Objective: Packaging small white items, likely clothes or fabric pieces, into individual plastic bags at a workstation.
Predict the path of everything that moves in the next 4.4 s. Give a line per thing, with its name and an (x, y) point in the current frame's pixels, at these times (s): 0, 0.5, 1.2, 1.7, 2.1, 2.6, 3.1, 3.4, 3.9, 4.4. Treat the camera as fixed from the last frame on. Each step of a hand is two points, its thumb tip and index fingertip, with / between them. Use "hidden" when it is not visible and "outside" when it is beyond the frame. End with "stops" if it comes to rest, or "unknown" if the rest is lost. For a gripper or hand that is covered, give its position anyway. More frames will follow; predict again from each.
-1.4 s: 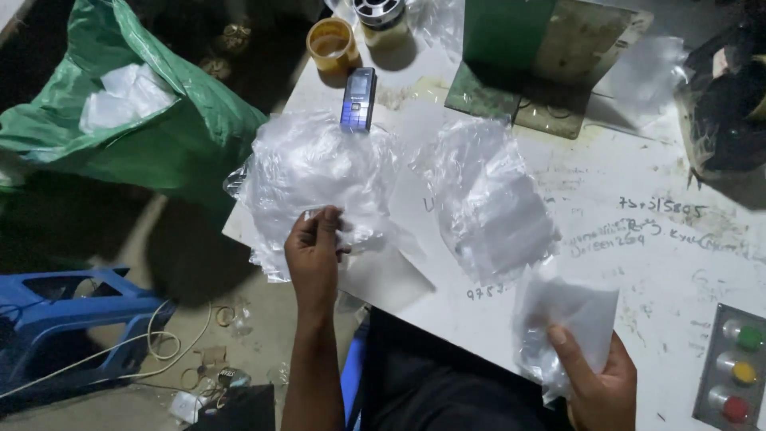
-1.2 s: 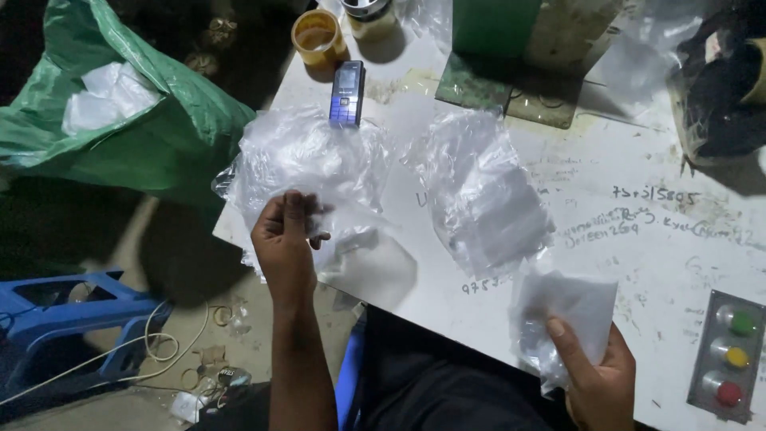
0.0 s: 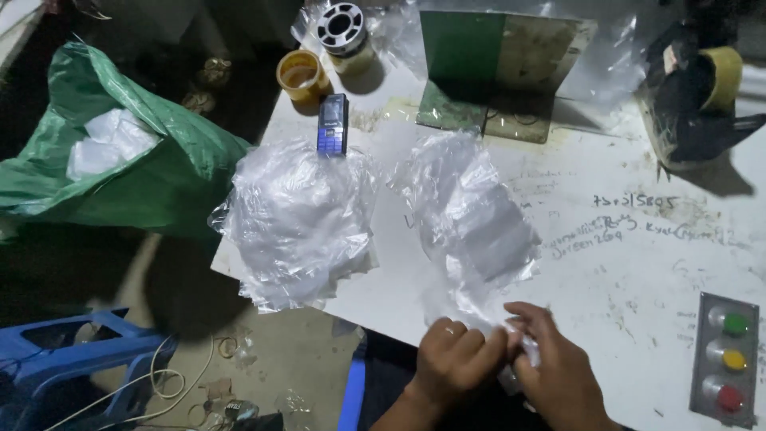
folded white plastic bundle: (517, 347) (546, 315) (622, 307) (568, 335) (567, 353) (560, 355) (560, 356) (588, 325) (594, 244) (582, 251)
clear plastic bag: (467, 309) (514, 295) (605, 303) (569, 329) (568, 349) (560, 355) (560, 356) (588, 325) (594, 244) (582, 251)
left hand: (515, 332)/(497, 338) (528, 295)/(525, 296) (605, 323)/(603, 306) (586, 290)/(626, 265) (572, 302)/(582, 301) (557, 307)/(547, 304) (543, 304)/(541, 307) (597, 299)/(583, 298) (607, 257)/(606, 263) (622, 275)/(628, 277)
right hand: (525, 356)/(511, 308) (561, 347)/(534, 290) (630, 327)/(672, 307) (609, 320)/(606, 292) (581, 353)/(616, 299) (576, 319)/(581, 323) (574, 319)/(581, 308) (652, 261)/(646, 254) (763, 107)/outside (628, 275)/(648, 308)

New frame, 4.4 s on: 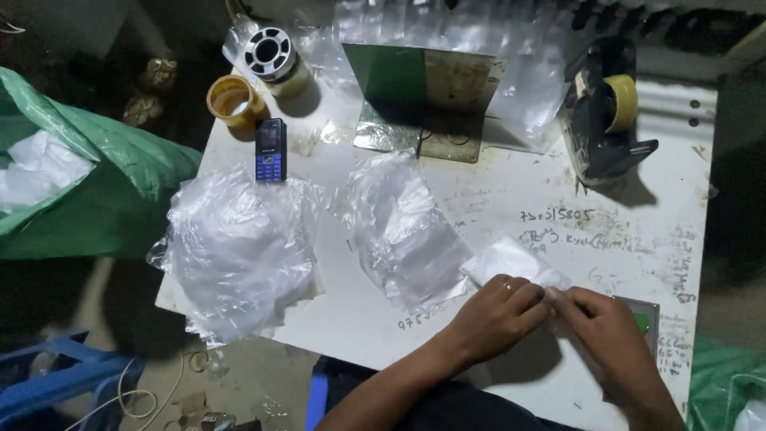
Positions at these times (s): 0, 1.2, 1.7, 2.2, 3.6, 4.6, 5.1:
folded white plastic bundle: (515, 268) (592, 258) stops
clear plastic bag: (515, 268) (592, 258) stops
stack of translucent white plastic pieces: (405, 231) (405, 231) (418, 239) (463, 359) (499, 306) (470, 318) (441, 317)
clear plastic bag: hidden hidden hidden hidden (285, 261) (354, 259) (412, 283)
left hand: (540, 300)/(543, 303) (364, 235)/(334, 220) (401, 229)/(382, 237) (449, 370)/(412, 396) (316, 266)/(285, 272) (394, 277)/(372, 285) (429, 280)/(427, 290)
right hand: (549, 295)/(565, 326) (528, 287)/(548, 258) (446, 286)/(468, 231) (491, 365)/(514, 342) (478, 312)/(490, 291) (468, 325)/(472, 307) (446, 326)/(450, 293)

